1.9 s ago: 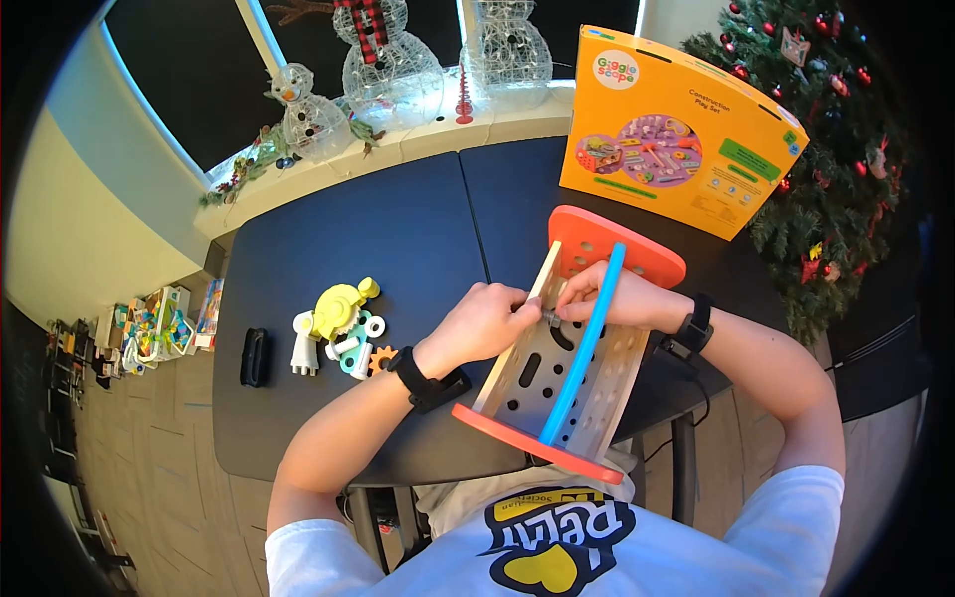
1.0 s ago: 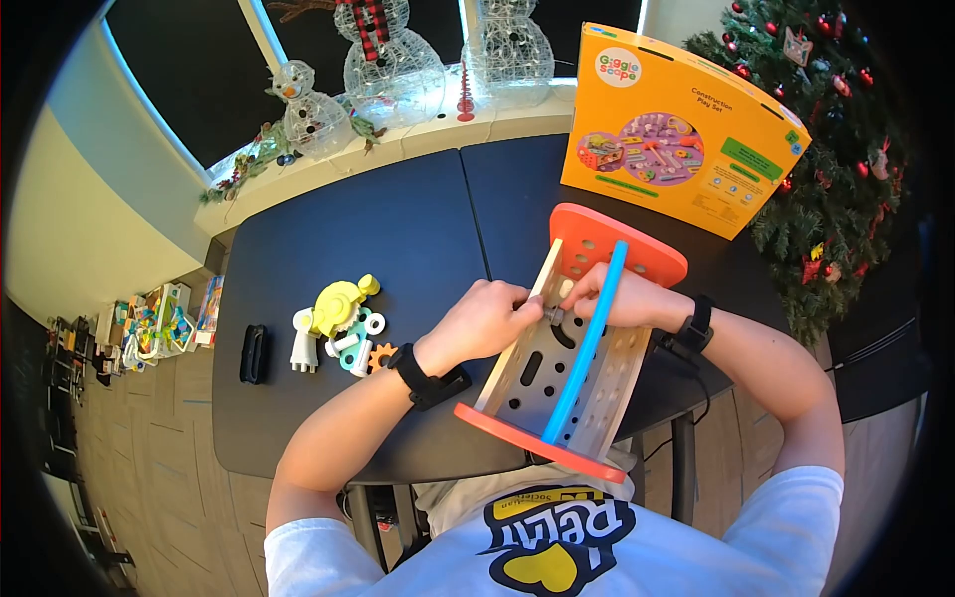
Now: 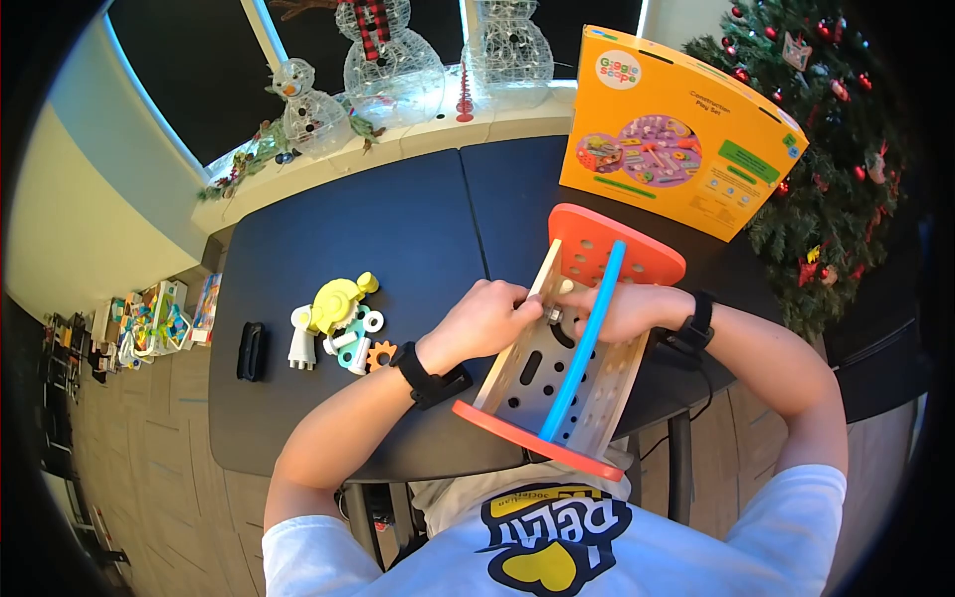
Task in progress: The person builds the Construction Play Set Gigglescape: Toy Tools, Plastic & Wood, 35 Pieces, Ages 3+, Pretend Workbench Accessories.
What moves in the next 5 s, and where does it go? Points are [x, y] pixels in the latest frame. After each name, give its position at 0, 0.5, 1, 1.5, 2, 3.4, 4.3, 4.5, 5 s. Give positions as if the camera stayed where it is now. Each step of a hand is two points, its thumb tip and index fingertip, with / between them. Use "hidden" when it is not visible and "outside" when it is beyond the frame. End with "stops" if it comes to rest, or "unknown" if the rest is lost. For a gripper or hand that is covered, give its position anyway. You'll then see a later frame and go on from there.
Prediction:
left hand: [541, 298]/[524, 313] [540, 297]/[521, 314] [542, 297]/[523, 314] [543, 296]/[523, 313] [546, 297]/[528, 312] [546, 298]/[532, 313] [546, 298]/[534, 313] [546, 297]/[532, 313] [504, 286]/[495, 295]
right hand: [574, 333]/[550, 306] [581, 339]/[560, 322] [585, 328]/[557, 309] [579, 326]/[562, 300] [585, 341]/[562, 317] [578, 330]/[555, 305] [549, 324]/[564, 309] [550, 324]/[563, 311] [629, 344]/[615, 326]

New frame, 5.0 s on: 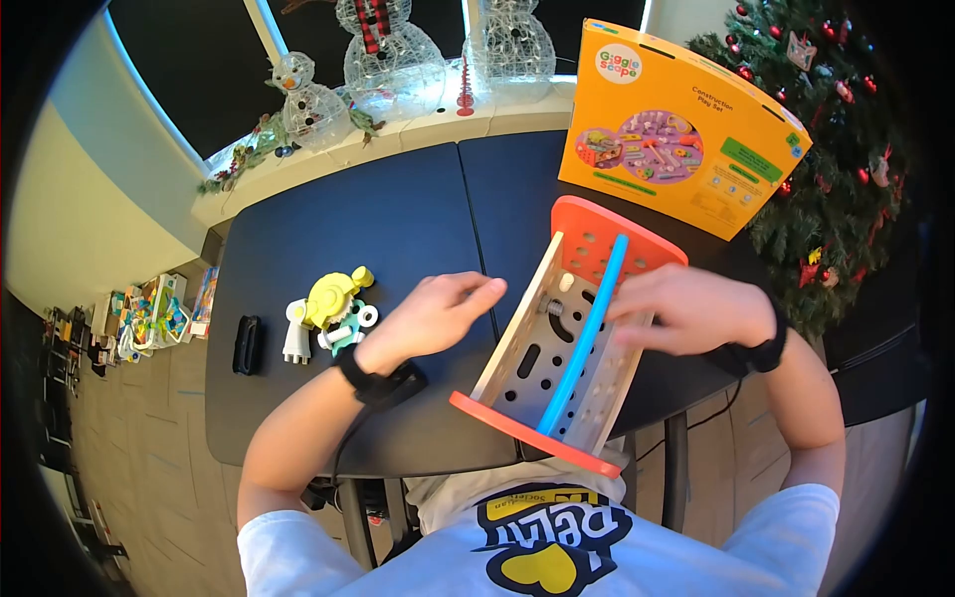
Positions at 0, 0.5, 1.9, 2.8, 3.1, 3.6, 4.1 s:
wooden toy workbench with red ends: [569, 340] [574, 339] [525, 211] [516, 244] stops
gray toy bolt: hidden hidden [570, 203] [560, 276] [554, 282] stops
orange toy gear: [377, 352] [377, 352] [377, 352] [377, 352] [377, 352] [375, 358] [389, 377]
white toy bolt: [353, 351] [353, 351] [353, 351] [353, 351] [355, 347] [350, 366] [364, 382]
left hand: [498, 282]/[490, 291] [452, 368]/[470, 415] [437, 312]/[407, 225] [349, 326]/[343, 316] [357, 360]/[341, 356] [353, 382]/[340, 369] [370, 399]/[358, 375]
right hand: [624, 344]/[610, 325] [630, 237]/[621, 249] [627, 272]/[617, 205] [618, 278]/[629, 214] [577, 322]/[562, 294] [388, 374]/[377, 345] [392, 385]/[372, 362]

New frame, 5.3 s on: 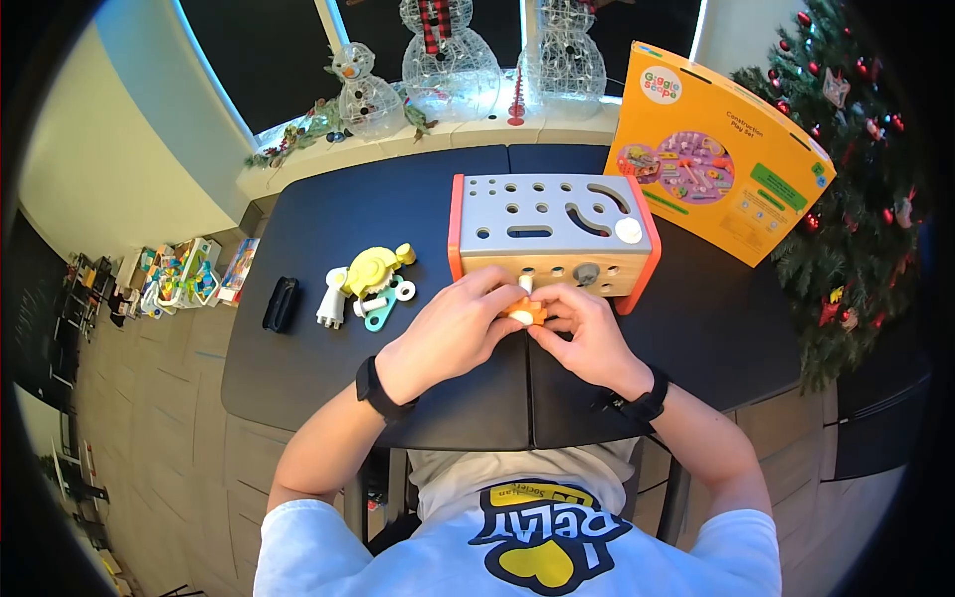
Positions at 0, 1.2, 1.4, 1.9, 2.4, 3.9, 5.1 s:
wooden toy workbench with red ends: [552, 236] [555, 233] [555, 234] [553, 232] [552, 233] [527, 248] [529, 251]
gray toy bolt: [586, 273] [588, 268] [589, 268] [588, 265] [587, 265] [570, 285] [576, 285]
orange toy gear: [528, 310] [536, 282] [537, 280] [537, 275] [533, 274] [511, 295] [518, 299]
white toy bolt: [521, 315] [535, 289] [535, 286] [535, 282] [531, 281] [511, 303] [521, 307]
yellow toy circular saw: [370, 272] [370, 272] [370, 272] [370, 272] [370, 272] [354, 196] [443, 189]
left hand: [514, 330]/[521, 299] [522, 298]/[526, 239] [525, 295]/[528, 237] [523, 294]/[528, 237] [520, 283]/[528, 236] [348, 229]/[335, 204] [451, 207]/[442, 172]
right hand: [531, 331]/[528, 303] [545, 294]/[544, 276] [546, 294]/[544, 274] [545, 290]/[547, 270] [543, 293]/[546, 264] [594, 267]/[602, 219] [601, 267]/[603, 218]

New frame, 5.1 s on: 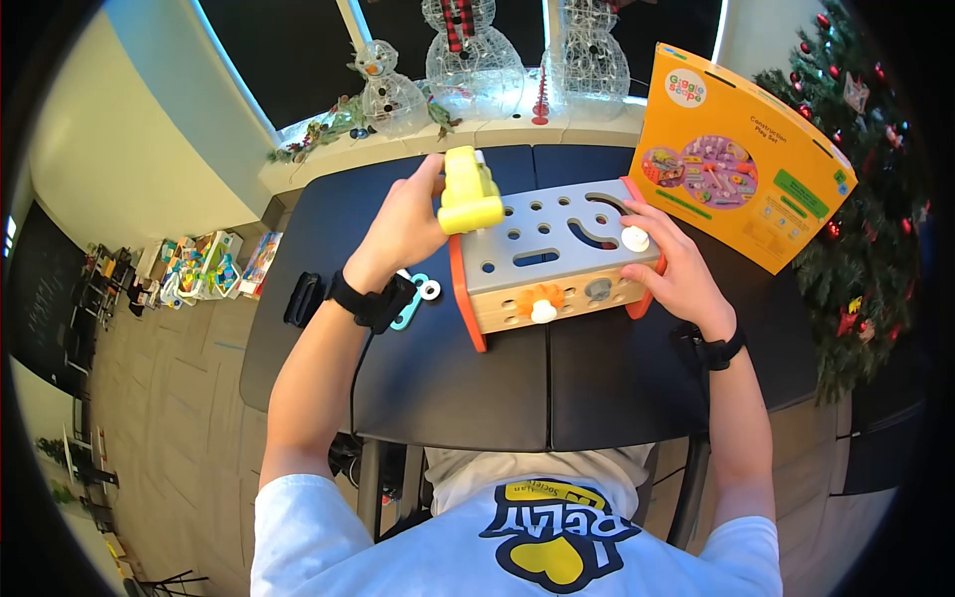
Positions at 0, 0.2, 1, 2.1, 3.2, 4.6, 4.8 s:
wooden toy workbench with red ends: [552, 254] [566, 254] [578, 247] [585, 246] [576, 241] [576, 267] [576, 267]
gray toy bolt: [598, 290] [615, 280] [644, 257] [648, 256] [628, 220] [598, 213] [598, 213]
orange toy gear: [540, 301] [562, 299] [607, 277] [604, 277] [572, 235] [544, 222] [544, 222]
white toy bolt: [543, 310] [567, 308] [614, 285] [610, 284] [579, 235] [543, 209] [543, 209]
yellow toy circular saw: [467, 191] [498, 189] [576, 173] [569, 170] [485, 125] [491, 183] [491, 183]
white toy bolt: [404, 275] [404, 275] [404, 265] [482, 238] [472, 235] [475, 283] [475, 283]
white toy nut: [430, 290] [430, 290] [430, 290] hidden hidden [438, 285] [445, 267]
left hand: [475, 209]/[467, 173] [450, 214]/[452, 204] [412, 265]/[410, 261] [489, 244]/[481, 239] [466, 233]/[467, 231] [449, 291]/[444, 275] [447, 273]/[443, 259]
right hand: [623, 272]/[627, 223] [638, 262]/[637, 212] [662, 230]/[664, 184] [665, 234]/[675, 181] [678, 255]/[678, 231] [597, 300]/[589, 288] [555, 315]/[547, 280]

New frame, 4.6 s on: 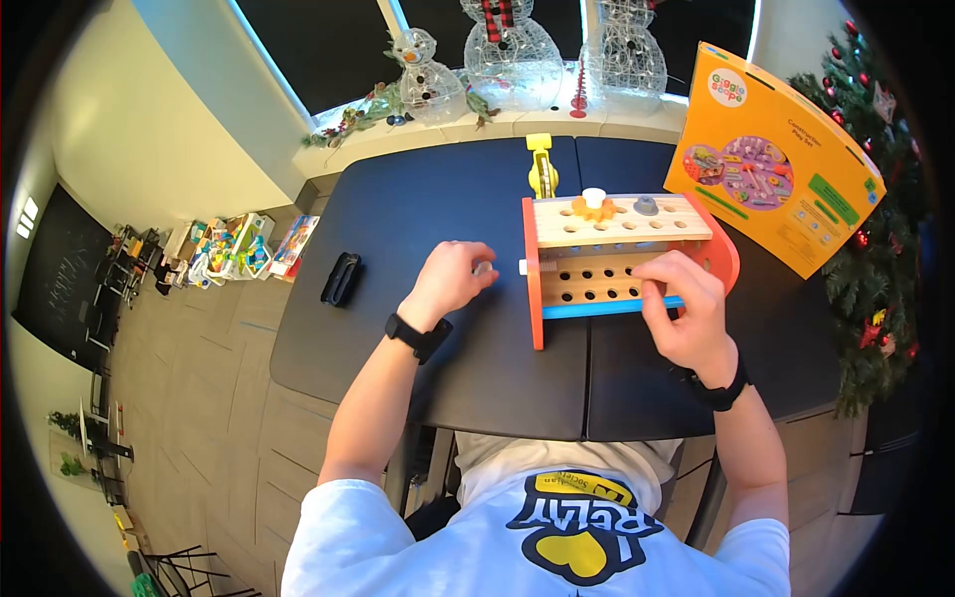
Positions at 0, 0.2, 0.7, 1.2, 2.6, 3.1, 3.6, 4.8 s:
white toy nut: [483, 269] [496, 249] [572, 271] [583, 279] [557, 267] stops
left hand: [494, 275]/[490, 259] [499, 254]/[495, 241] [574, 293]/[564, 266] [509, 240]/[507, 235] [524, 268]/[528, 263] stops
right hand: [648, 287]/[640, 275] [607, 300]/[602, 264] [575, 292]/[571, 255] [584, 285]/[589, 272] [560, 267]/[559, 259] [563, 273]/[559, 262] [567, 272]/[557, 255] [559, 278]/[554, 254]

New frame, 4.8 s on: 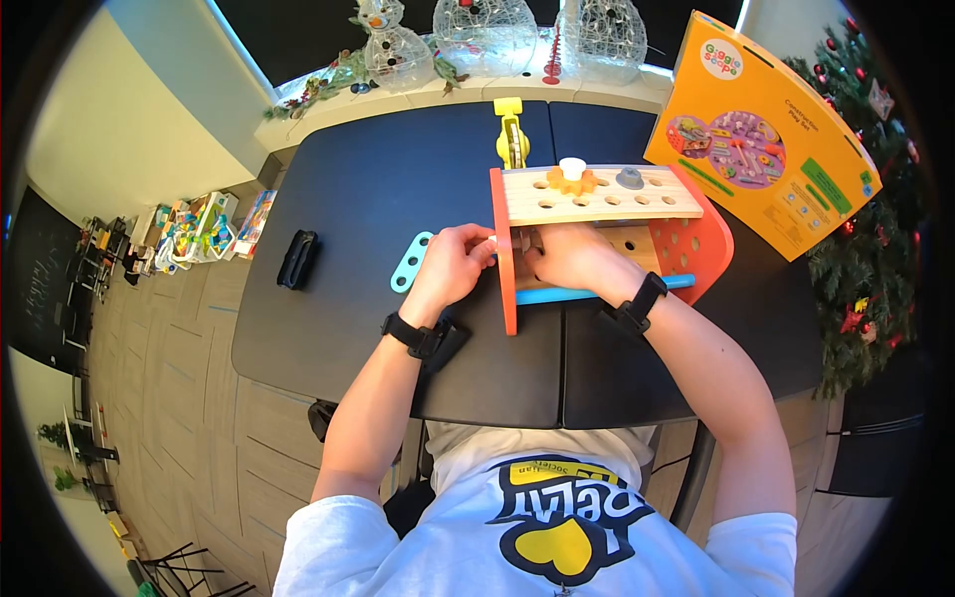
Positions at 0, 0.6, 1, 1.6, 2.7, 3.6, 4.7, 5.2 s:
right hand: [531, 255]/[524, 227] [530, 258]/[525, 226] [530, 261]/[526, 227] [522, 267]/[516, 232] [524, 281]/[521, 243] [518, 266]/[515, 232] stops

